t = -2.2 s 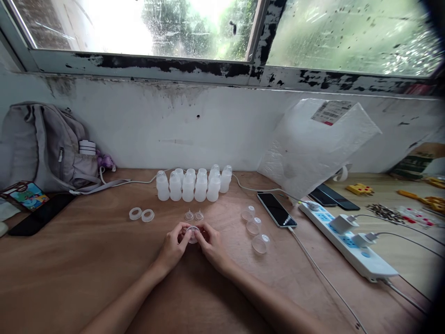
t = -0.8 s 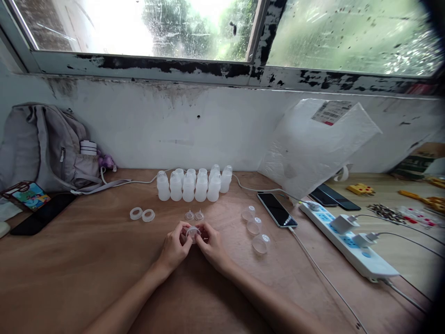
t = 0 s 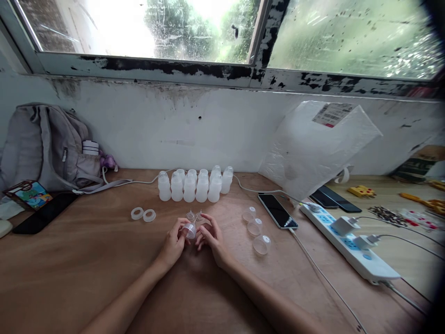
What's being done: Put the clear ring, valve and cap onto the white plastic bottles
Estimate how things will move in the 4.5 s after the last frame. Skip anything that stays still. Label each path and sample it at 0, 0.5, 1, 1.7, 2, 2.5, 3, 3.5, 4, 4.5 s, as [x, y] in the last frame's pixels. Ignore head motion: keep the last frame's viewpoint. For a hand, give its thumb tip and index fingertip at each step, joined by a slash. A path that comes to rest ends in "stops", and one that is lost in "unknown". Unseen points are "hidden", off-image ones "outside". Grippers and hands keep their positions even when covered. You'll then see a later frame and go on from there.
clear screw ring: [190, 231] [189, 234] [190, 238] [178, 229] [180, 228] [183, 229] [187, 234] [190, 233] stops
clear nipple valve: [193, 225] [195, 232] [194, 235] hidden hidden hidden hidden hidden hidden hidden
white plastic bottle: [204, 175] [204, 175] [204, 175] [204, 175] [202, 173] [200, 148] [213, 240] [206, 241] stops
left hand: [189, 229]/[191, 226] [196, 237]/[192, 230] [197, 242]/[193, 230] [183, 230]/[186, 226] [184, 227]/[186, 224] [183, 224]/[185, 223] [186, 227]/[187, 226] [186, 228]/[188, 224] [191, 232]/[190, 229] [191, 233]/[191, 222]
right hand: [201, 228]/[200, 217] [199, 227]/[197, 231] [196, 228]/[195, 232] [203, 171]/[203, 166] [204, 173]/[203, 171] [211, 145]/[212, 138] [214, 235]/[221, 226] [202, 253]/[206, 236] [208, 251]/[206, 229] [207, 253]/[205, 232]

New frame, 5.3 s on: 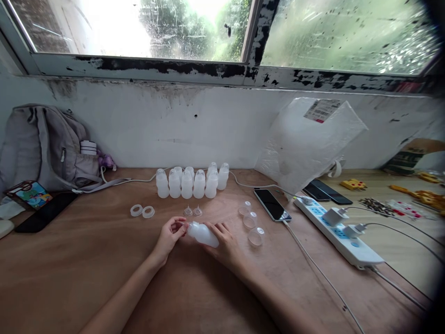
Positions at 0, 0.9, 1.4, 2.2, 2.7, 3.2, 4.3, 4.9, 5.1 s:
clear screw ring: [189, 229] [184, 233] [180, 240] [192, 219] [197, 218] [207, 229] [210, 240] [202, 242] [206, 242]
clear nipple valve: hidden [179, 226] [175, 233] [192, 210] [199, 210] [214, 226] hidden hidden hidden
white plastic bottle: [204, 235] [197, 245] [195, 261] [193, 243] [193, 240] [192, 237] [193, 246] [186, 246] [189, 246]
clear dome cap: [256, 237] [256, 237] [256, 237] [254, 229] [253, 224] [216, 226] [217, 237] [210, 240] [213, 240]
left hand: [188, 225]/[187, 220] [189, 230]/[194, 219] [193, 240]/[192, 240] [196, 232]/[198, 227] [198, 233]/[197, 224] [199, 240]/[198, 229] [200, 247]/[199, 236] [179, 229]/[186, 238] [183, 228]/[189, 234]
right hand: [205, 243]/[203, 225] [193, 257]/[193, 243] [186, 270]/[185, 257] [224, 217]/[224, 222] [246, 223]/[248, 223] [221, 218]/[218, 219] [215, 228]/[217, 237] [208, 229]/[211, 240] unknown

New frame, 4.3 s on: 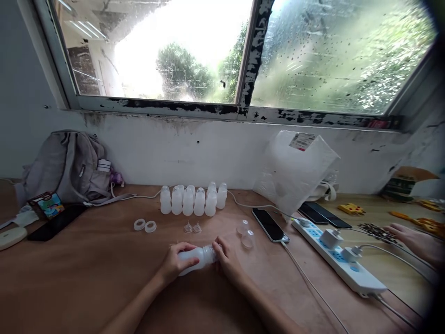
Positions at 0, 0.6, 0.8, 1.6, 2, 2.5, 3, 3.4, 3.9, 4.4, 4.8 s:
white plastic bottle: [192, 260] [185, 259] [187, 258] [200, 181] [201, 189] stops
clear screw ring: [150, 226] [150, 226] [150, 226] [150, 226] [150, 226] [150, 226] [152, 225] [163, 237] [191, 234] [191, 234] [195, 235]
left hand: [198, 260]/[198, 250] [180, 240]/[185, 250] [183, 239]/[188, 246] [181, 236]/[186, 236] [183, 236]/[188, 238] [178, 237]/[179, 239] [160, 229]/[160, 221] [167, 234]/[167, 224] [195, 235]/[191, 229] [195, 236]/[194, 229] [193, 234]/[197, 227]

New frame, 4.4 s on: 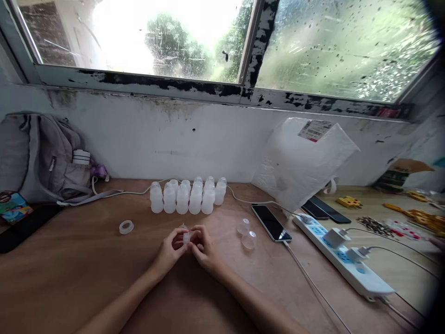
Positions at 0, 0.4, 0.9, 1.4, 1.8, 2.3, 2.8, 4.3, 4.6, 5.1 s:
left hand: [191, 243]/[190, 233] [189, 240]/[192, 231] [187, 239]/[189, 235] [186, 242]/[187, 237] [186, 237]/[188, 238] [187, 237]/[187, 239] [187, 243]/[187, 236] [186, 244]/[187, 239] [187, 240]/[188, 238] [187, 240]/[186, 243]
right hand: [191, 245]/[190, 233] [190, 238]/[191, 239] [192, 238]/[190, 233] [191, 240]/[186, 233] [191, 236]/[186, 237] [190, 238]/[185, 237] [193, 242]/[185, 232] [193, 243]/[187, 238] [192, 239]/[188, 238] [191, 240]/[190, 245]

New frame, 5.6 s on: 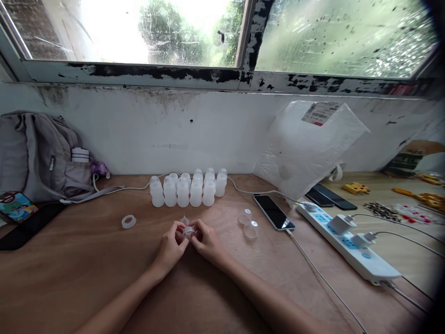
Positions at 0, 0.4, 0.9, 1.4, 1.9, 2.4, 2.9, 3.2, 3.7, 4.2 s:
clear screw ring: [188, 232] [188, 233] [188, 234] [185, 232] [186, 232] [183, 233] [182, 234] [197, 226] [199, 223] [201, 222]
clear nipple valve: [188, 230] [188, 231] [188, 232] [188, 227] [189, 228] [189, 231] [189, 231] [202, 225] [204, 223] [206, 221]
left hand: [186, 237]/[187, 230] [187, 235]/[186, 232] [187, 235]/[186, 234] [184, 231]/[184, 229] [181, 226]/[186, 224] [192, 236]/[186, 226] [189, 237]/[185, 227] [181, 209]/[182, 203] [192, 174]/[187, 172] [193, 169]/[191, 163]
right hand: [194, 236]/[188, 228] [194, 236]/[189, 230] [194, 235]/[191, 235] [195, 225]/[192, 216] [194, 225]/[193, 226] [193, 226]/[193, 228] [193, 227]/[193, 231] [205, 217]/[207, 226] [208, 215]/[208, 222] [211, 212]/[210, 220]

